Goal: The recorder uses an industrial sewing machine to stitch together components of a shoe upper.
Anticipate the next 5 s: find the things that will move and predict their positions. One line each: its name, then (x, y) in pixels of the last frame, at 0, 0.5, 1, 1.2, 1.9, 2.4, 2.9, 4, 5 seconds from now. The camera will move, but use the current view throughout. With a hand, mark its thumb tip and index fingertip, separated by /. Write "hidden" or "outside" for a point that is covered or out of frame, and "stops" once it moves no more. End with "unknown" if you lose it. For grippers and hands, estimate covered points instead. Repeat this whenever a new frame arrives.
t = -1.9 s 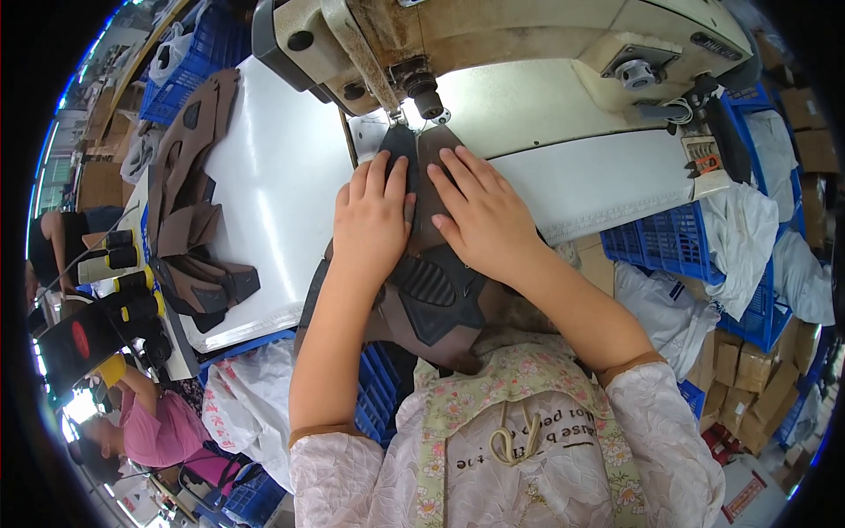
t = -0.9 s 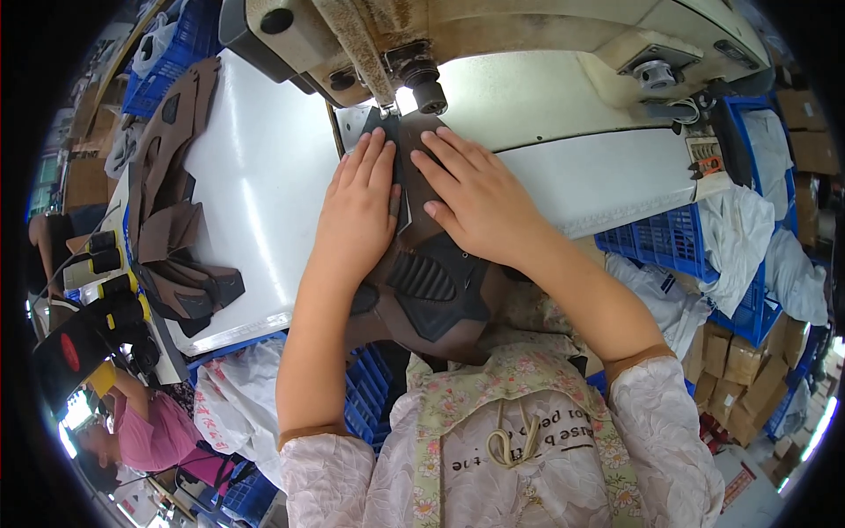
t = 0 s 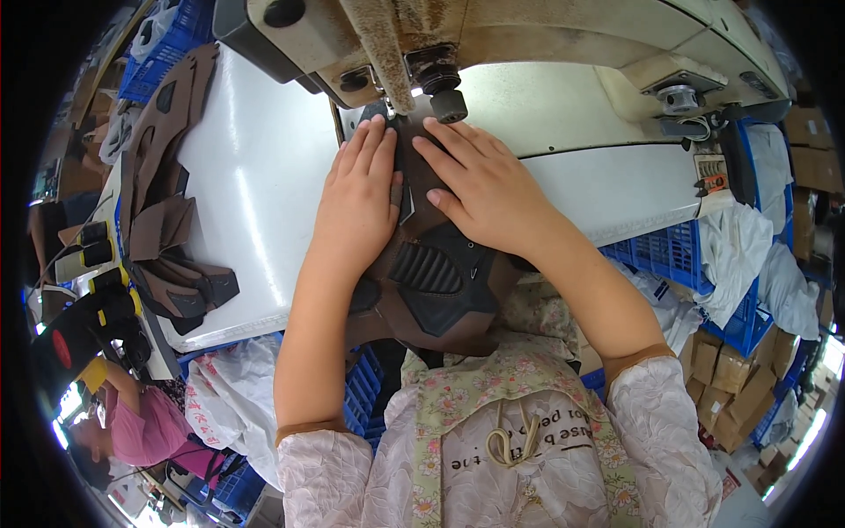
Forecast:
brown and black shoe upper: (424, 268) (426, 263) (425, 262) (424, 262) (424, 261) (424, 261) (425, 257) (422, 249) (421, 231)

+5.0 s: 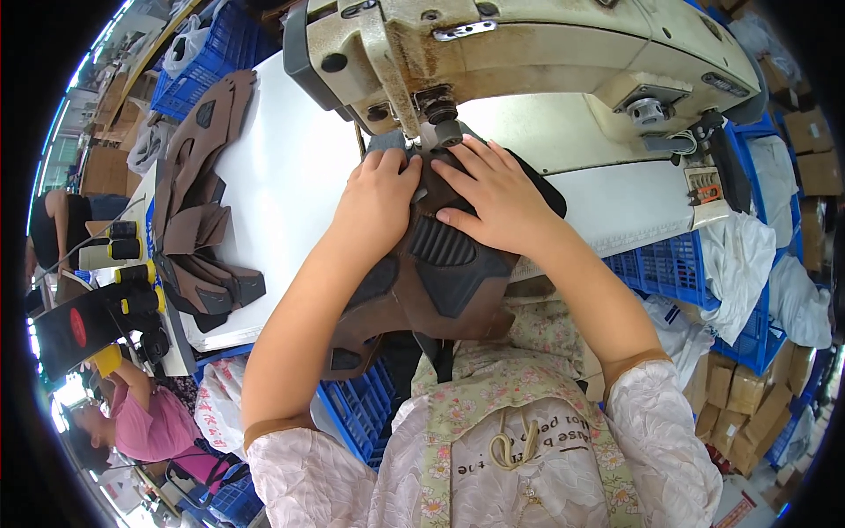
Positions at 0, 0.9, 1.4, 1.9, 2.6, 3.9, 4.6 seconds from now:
brown and black shoe upper: (433, 246) (438, 242) (437, 242) (437, 243) (431, 226) (425, 220) (422, 216)
left hand: (393, 194)/(417, 159) (399, 197)/(411, 177) (399, 209)/(410, 189) (402, 205)/(415, 192) (399, 186)/(405, 180) (410, 176)/(404, 163) (406, 176)/(403, 160)
right hand: (443, 214)/(441, 165) (443, 216)/(432, 197) (443, 217)/(432, 198) (444, 215)/(433, 196) (435, 198)/(433, 180) (433, 170)/(436, 146) (431, 165)/(434, 136)

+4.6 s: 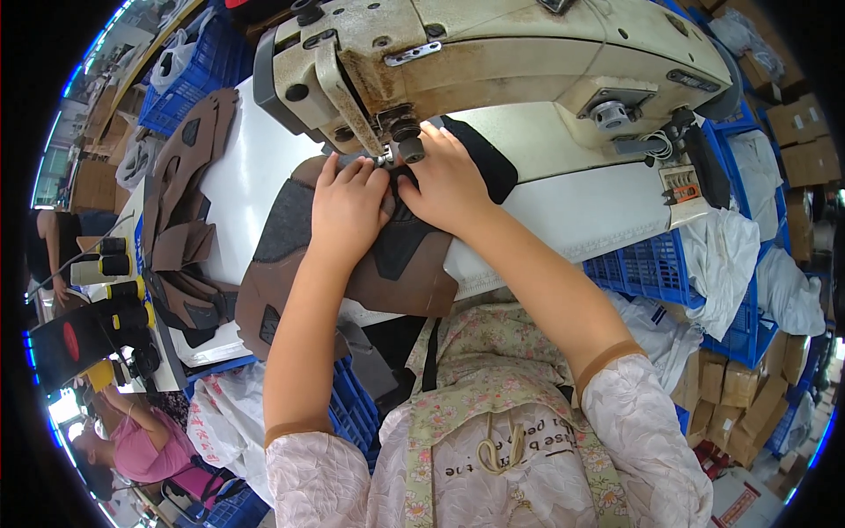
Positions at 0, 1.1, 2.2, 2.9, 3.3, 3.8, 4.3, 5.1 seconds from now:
brown and black shoe upper: (397, 230) (393, 222) (440, 186) (449, 206) (451, 206) (452, 207) stops
left hand: (381, 191)/(378, 176) (377, 202)/(366, 169) (328, 207)/(341, 170) (351, 190)/(375, 168) (347, 193)/(370, 170) stops
right hand: (404, 180)/(407, 152) (406, 186)/(407, 151) (374, 231)/(399, 216) (377, 244)/(381, 219) (373, 245)/(376, 221) (372, 244)/(374, 222) (365, 247)/(369, 226) (372, 255)/(374, 238)

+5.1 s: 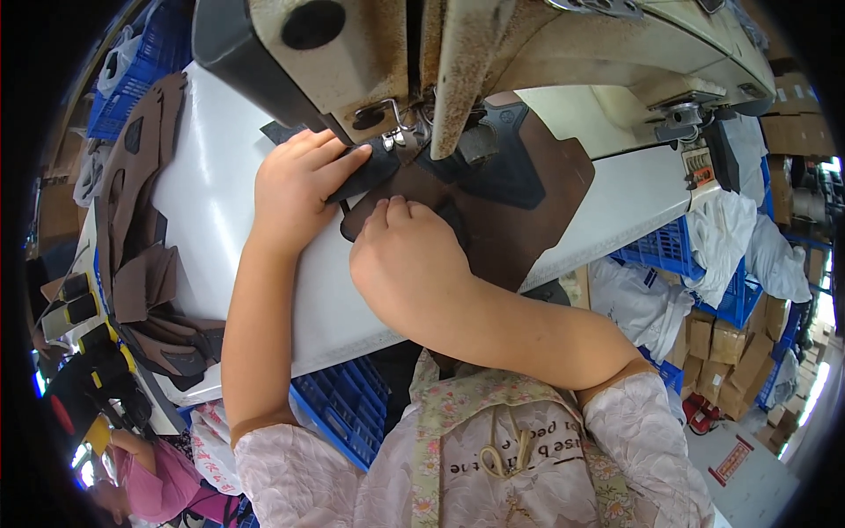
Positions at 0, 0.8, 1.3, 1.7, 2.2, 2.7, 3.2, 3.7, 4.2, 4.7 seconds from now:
brown and black shoe upper: (478, 205) (480, 198) (478, 189) (478, 185) (474, 186) (463, 191) (499, 173) (499, 172) (447, 154) (455, 151)
left hand: (336, 186)/(361, 151) (335, 176)/(362, 143) (323, 170)/(351, 142) (318, 168)/(347, 144) (319, 168)/(349, 140) (323, 157)/(361, 128) (340, 186)/(360, 140) (338, 191)/(360, 139) (373, 195)/(368, 150) (374, 199)/(367, 150)
right hand: (383, 265)/(383, 242) (386, 266)/(390, 254) (376, 244)/(381, 234) (369, 236)/(376, 225) (369, 234)/(376, 219) (401, 403)/(390, 339) (569, 283)/(550, 273) (580, 264)/(625, 196) (534, 177)/(507, 135) (717, 189)/(710, 168)

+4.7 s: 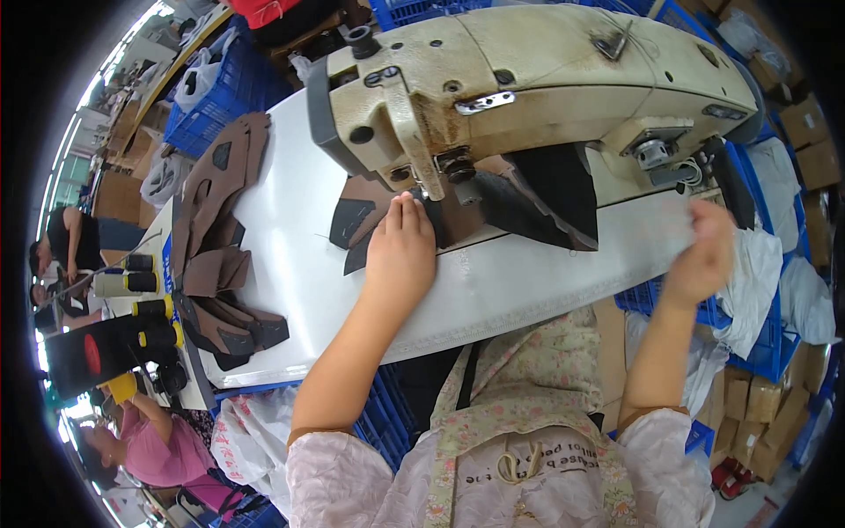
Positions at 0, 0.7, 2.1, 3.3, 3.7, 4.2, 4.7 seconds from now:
brown and black shoe upper: (482, 205) (477, 202) (484, 185) (485, 182) (487, 183) (491, 182) (493, 180)
left hand: (416, 239)/(413, 199) (413, 241)/(409, 205) (429, 240)/(435, 214) (421, 242)/(424, 210) (417, 242)/(421, 211) (417, 243)/(427, 212) (421, 243)/(428, 212)
right hand: (700, 219)/(695, 201) (766, 130)/(740, 124) (460, 239)/(457, 215) (461, 233)/(457, 216) (460, 232)/(455, 217) (464, 236)/(457, 219) (465, 237)/(457, 218)

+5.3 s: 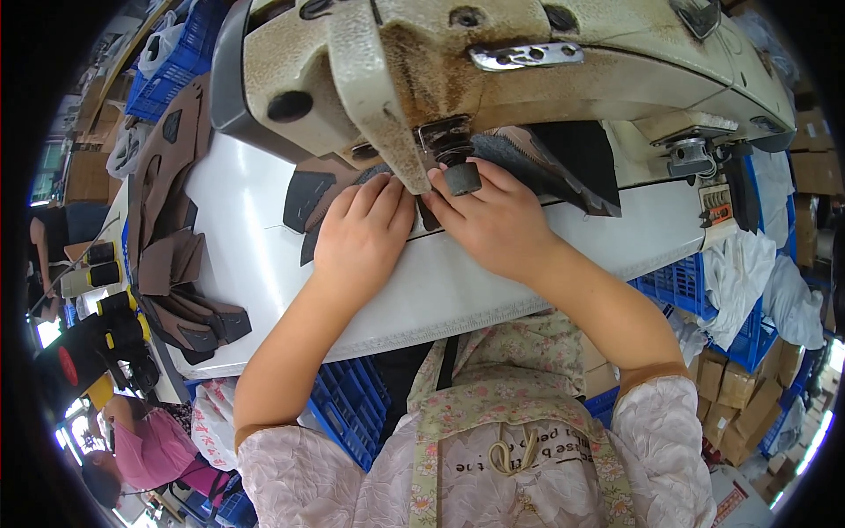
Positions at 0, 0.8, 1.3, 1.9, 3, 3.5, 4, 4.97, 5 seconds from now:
brown and black shoe upper: (486, 149) (485, 145) (486, 140) (503, 135) (524, 134) (525, 133) (525, 131) (531, 137) (531, 137)
left hand: (394, 225)/(405, 190) (395, 216)/(400, 188) (389, 230)/(401, 195) (381, 228)/(396, 194) (385, 192)/(396, 174) (390, 178)/(382, 178) (398, 176)/(393, 166) (392, 178)/(389, 174) (392, 178)/(390, 174)
right hand: (448, 216)/(442, 194) (450, 213)/(442, 189) (453, 212)/(443, 192) (453, 200)/(455, 190) (434, 174)/(435, 158) (440, 163)/(441, 161) (444, 167)/(436, 159) (448, 167)/(443, 157) (448, 167)/(444, 158)

